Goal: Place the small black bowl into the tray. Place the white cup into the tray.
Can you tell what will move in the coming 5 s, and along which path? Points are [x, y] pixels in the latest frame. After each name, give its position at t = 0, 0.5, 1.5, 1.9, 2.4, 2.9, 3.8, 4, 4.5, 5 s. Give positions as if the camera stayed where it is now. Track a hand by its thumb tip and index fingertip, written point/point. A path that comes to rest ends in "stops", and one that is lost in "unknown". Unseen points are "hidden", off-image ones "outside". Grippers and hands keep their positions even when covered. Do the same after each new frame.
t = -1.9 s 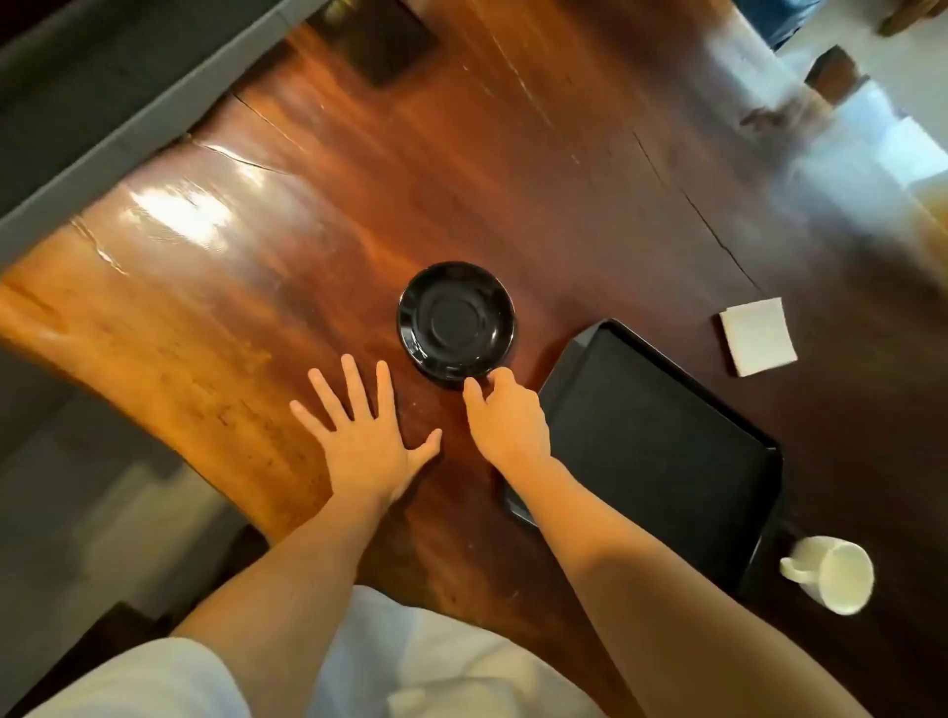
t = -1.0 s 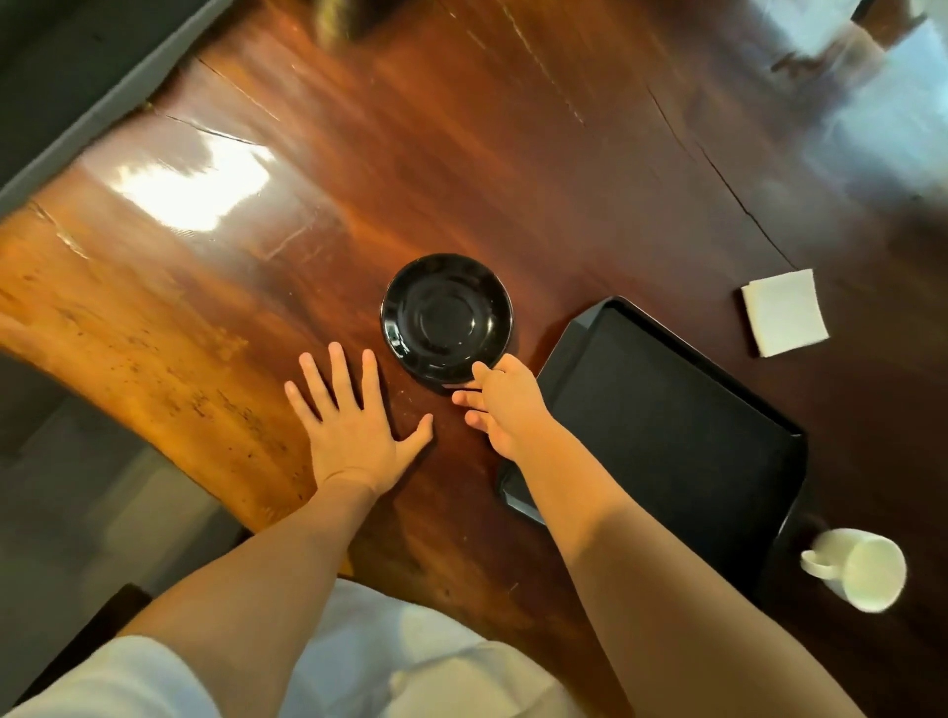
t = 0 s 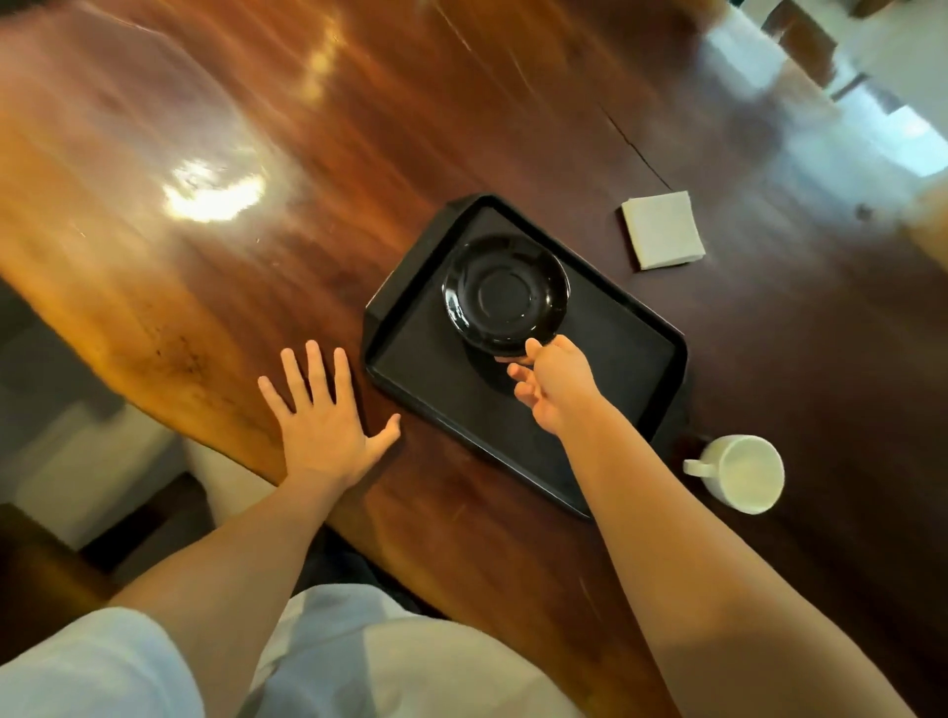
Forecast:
white cup: [742, 472] [742, 472] [742, 472] [742, 472] [742, 472] [742, 472] [742, 472] [748, 472] [737, 474] [721, 441]
left hand: [399, 411]/[335, 351] [419, 418]/[342, 361] [411, 417]/[339, 367] [413, 416]/[343, 366] [413, 417]/[340, 363] [443, 464]/[377, 415] [476, 484]/[410, 433] stops
right hand: [530, 352]/[523, 345] [530, 361]/[522, 352] [522, 341]/[514, 333] [515, 334]/[510, 331] [548, 372]/[546, 368] [660, 455]/[647, 457] [719, 481]/[698, 475] [720, 476]/[700, 469] [715, 488]/[708, 485] [698, 466]/[704, 464]

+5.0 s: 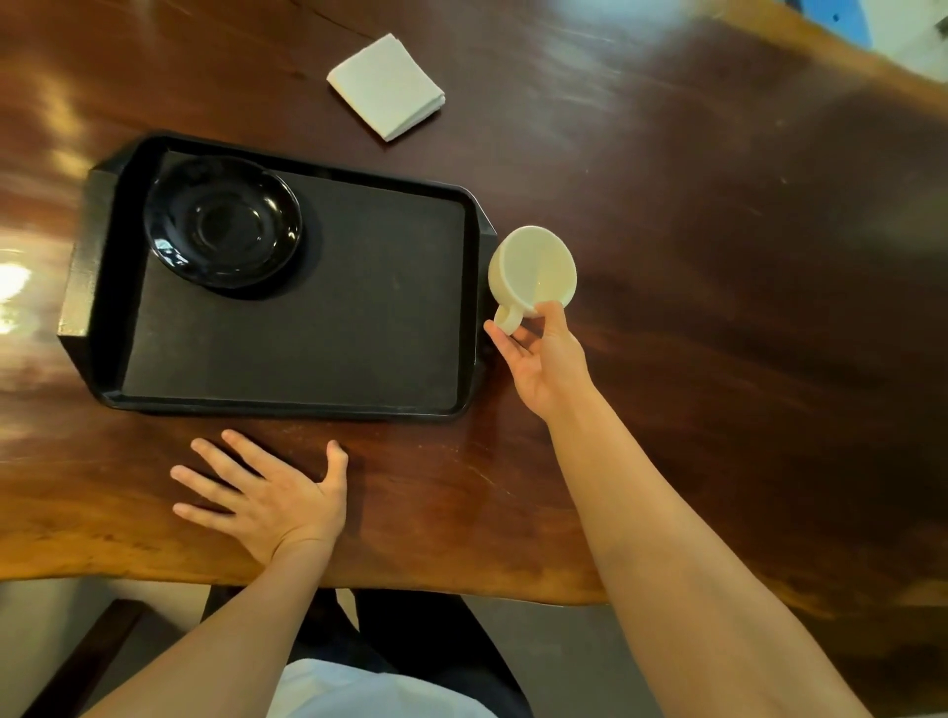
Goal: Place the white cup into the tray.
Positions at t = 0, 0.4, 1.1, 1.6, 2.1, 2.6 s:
white cup: [532, 271] [475, 228] [431, 230] [416, 240] [410, 247] [410, 247]
right hand: [520, 306]/[528, 302] [471, 269]/[477, 264] [435, 265]/[442, 264] [421, 275]/[432, 275] [414, 288]/[423, 284] [433, 276]/[436, 282]

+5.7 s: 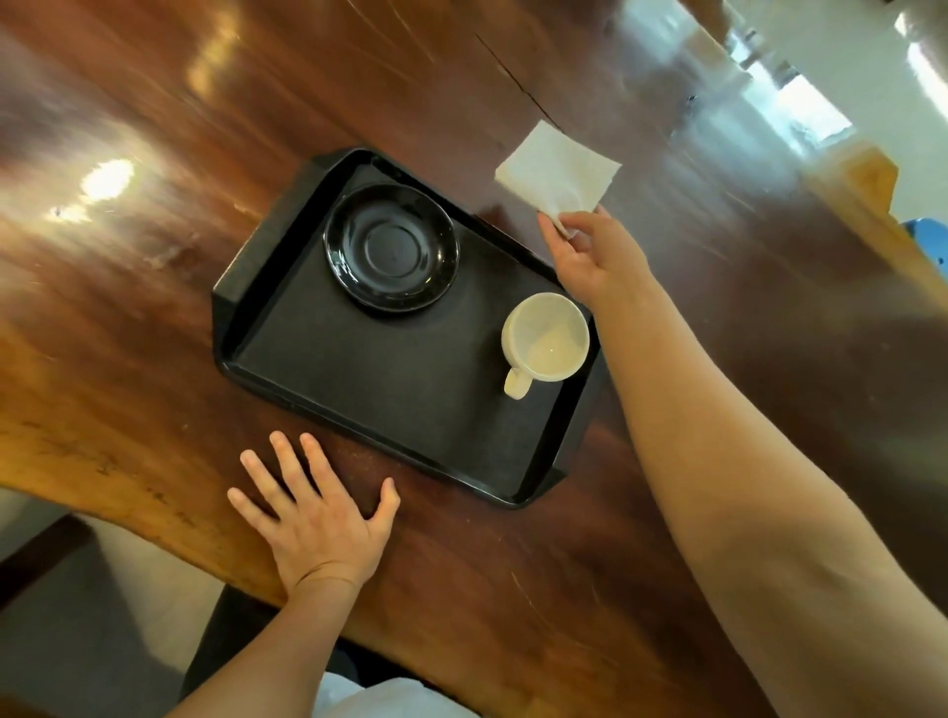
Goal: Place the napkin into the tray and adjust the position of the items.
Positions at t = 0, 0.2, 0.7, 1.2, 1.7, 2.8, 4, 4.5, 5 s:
white cup: [545, 338] [545, 338] [545, 338] [545, 338] [545, 338] [545, 338] [548, 341] [564, 326] [584, 319]
folded white napkin: [557, 173] [525, 191] [414, 370] [418, 387] [426, 385] [418, 387] stops
right hand: [556, 226]/[577, 199] [526, 254]/[542, 216] [417, 419]/[443, 379] [441, 411]/[446, 411] [461, 383]/[460, 402] [454, 393]/[455, 423] [508, 379]/[516, 386] [530, 362]/[531, 366] [550, 358]/[556, 362]

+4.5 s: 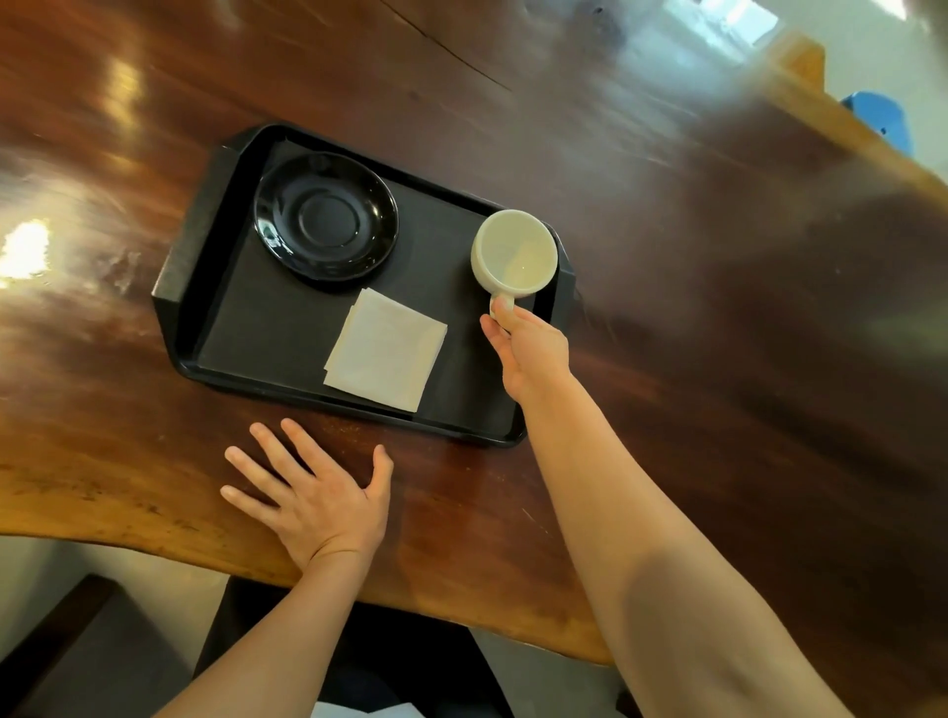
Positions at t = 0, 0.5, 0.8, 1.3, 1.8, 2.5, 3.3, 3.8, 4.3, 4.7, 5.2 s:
small black bowl (saucer): [326, 216] [326, 216] [326, 216] [326, 216] [326, 216] [316, 191] stops
white cup: [514, 255] [532, 244] stops
folded white napkin: [385, 349] [385, 349] [385, 349] [385, 349] [385, 349] [385, 349] [385, 349] [385, 349] [373, 356] [378, 346] [425, 325]
right hand: [490, 299]/[493, 304] [509, 291]/[516, 294] [511, 284]/[518, 287] [479, 298]/[477, 305] [388, 263]/[390, 279] [362, 245]/[353, 262] [505, 305]/[499, 322] [505, 301]/[501, 323] [385, 334]/[417, 313] [409, 326]/[422, 341] [455, 326]/[465, 336]

